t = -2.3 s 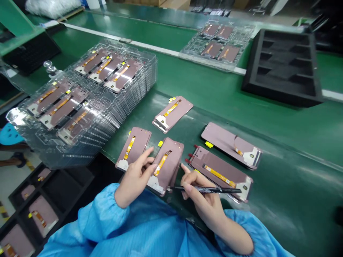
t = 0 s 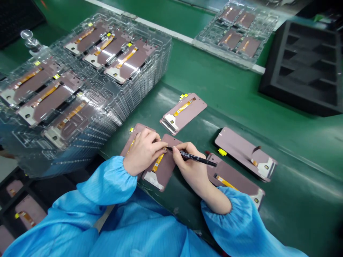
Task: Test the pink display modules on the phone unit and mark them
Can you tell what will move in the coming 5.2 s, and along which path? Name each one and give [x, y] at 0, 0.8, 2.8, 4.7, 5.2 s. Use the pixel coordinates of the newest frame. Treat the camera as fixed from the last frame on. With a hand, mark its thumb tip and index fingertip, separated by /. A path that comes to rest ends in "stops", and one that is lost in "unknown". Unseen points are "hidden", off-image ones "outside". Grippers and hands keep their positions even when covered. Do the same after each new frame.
black marker pen: [193, 157] [207, 181] outside hidden hidden
pink display module: [163, 163] [164, 161] hidden [133, 146] [133, 146]
left hand: [167, 151]/[167, 146] [157, 167]/[158, 149] unknown
right hand: [175, 149]/[175, 153] [192, 173]/[191, 182] outside unknown

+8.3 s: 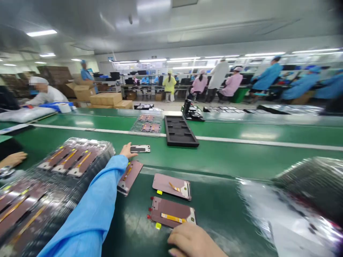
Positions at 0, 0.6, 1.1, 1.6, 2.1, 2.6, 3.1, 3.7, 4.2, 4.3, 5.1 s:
pink display module: [172, 186] [170, 184] [184, 179] [217, 196] [190, 202] [183, 213] [183, 214] [181, 212] stops
black and silver phone frame: [139, 149] [131, 147] [133, 145] [163, 203] [170, 224] [169, 219] [173, 220] [172, 221] [172, 222] [172, 222] [173, 227]
left hand: [136, 148]/[134, 144] [130, 148]/[126, 143] [128, 138]/[126, 138] [163, 192]/[161, 172] [166, 203]/[167, 179] [177, 215]/[174, 182] [176, 218]/[172, 183] [177, 216]/[174, 183] [178, 216]/[174, 183] [178, 216]/[174, 182] [178, 221]/[175, 183]
right hand: [169, 249]/[168, 245] [170, 191]/[167, 182] [191, 184]/[182, 179] [231, 187]/[206, 176] [197, 212]/[191, 188] [181, 221]/[180, 196] [180, 223]/[178, 198] [180, 225]/[178, 199] stops

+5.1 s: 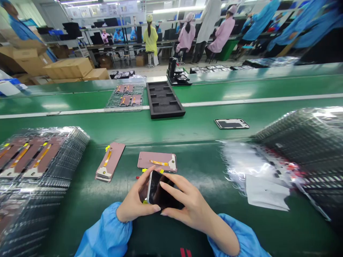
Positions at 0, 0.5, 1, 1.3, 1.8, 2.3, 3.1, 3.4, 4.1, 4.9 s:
pink display module: [164, 192] [164, 192] [164, 192] [162, 194] [165, 179] [163, 180] [165, 162] stops
black and silver phone frame: [162, 192] [162, 192] [163, 192] [162, 194] [165, 179] [163, 180] [165, 162] stops
left hand: [159, 210]/[155, 168] [159, 211]/[155, 168] [158, 211]/[155, 167] [141, 171]/[147, 161] [153, 179]/[160, 171] [153, 181]/[158, 174] [158, 186]/[154, 197] [157, 184]/[153, 194] [161, 188]/[157, 196] [160, 188]/[160, 195]
right hand: [164, 211]/[161, 183] [164, 213]/[160, 184] [161, 211]/[160, 184] [177, 184]/[166, 174] [175, 181]/[176, 193] [173, 183]/[175, 195] [177, 186]/[167, 178] [182, 181]/[168, 176] [176, 183]/[166, 176] [182, 181]/[169, 176]

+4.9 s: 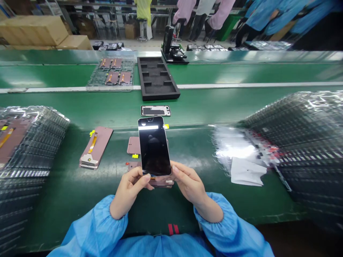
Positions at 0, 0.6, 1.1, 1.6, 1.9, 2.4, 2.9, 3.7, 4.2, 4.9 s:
pink display module: [154, 146] [148, 153] [135, 160] [153, 189] [160, 192] [154, 195] [147, 212] [151, 107] stops
black and silver phone frame: [154, 146] [148, 153] [135, 160] [153, 189] [160, 192] [154, 195] [147, 212] [151, 107] stops
black and silver phone frame: [156, 111] [156, 111] [156, 111] [156, 111] [156, 111] [156, 111] [156, 111] [96, 117] [88, 110] [106, 139]
pink display module: [134, 146] [134, 146] [134, 146] [134, 146] [134, 146] [134, 146] [134, 146] [134, 146] [141, 150] [176, 165]
left hand: [149, 175]/[149, 181] [154, 181]/[155, 179] [132, 165]/[143, 159] [149, 174]/[155, 174] [151, 178]/[159, 177] [153, 180]/[160, 182] [143, 169]/[152, 170] [97, 114]/[94, 108] [86, 111]/[79, 105] [92, 141]/[85, 126]
right hand: [173, 167]/[160, 163] [169, 169]/[160, 163] [164, 176]/[157, 175] [179, 162]/[168, 162] [180, 160]/[169, 163] [175, 163]/[173, 171] [169, 169]/[159, 176] [184, 103]/[185, 103] [145, 156]/[138, 150] [180, 150]/[176, 137]

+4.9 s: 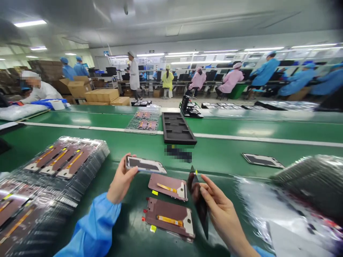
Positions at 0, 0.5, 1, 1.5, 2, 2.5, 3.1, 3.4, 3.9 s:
black and silver phone frame: [146, 166] [174, 204] [169, 196] [165, 196] [166, 195] [172, 198] [174, 198] [173, 199] [171, 184]
pink display module: [198, 200] [187, 202] [179, 210] [175, 213] [174, 212] [174, 211] [171, 210] [171, 211] [170, 190]
left hand: [137, 165]/[132, 155] [159, 207]/[160, 178] [167, 217]/[166, 182] [169, 224]/[167, 183] [170, 226]/[168, 184] [170, 228]/[169, 185] [157, 192]/[165, 189] [156, 186]/[165, 187] [165, 196]/[170, 195]
right hand: [202, 189]/[198, 177] [196, 212]/[190, 186] [177, 231]/[175, 197] [174, 235]/[172, 201] [176, 235]/[172, 202] [176, 235]/[173, 201] [188, 209]/[177, 192] [183, 210]/[180, 223] [182, 210]/[173, 204]

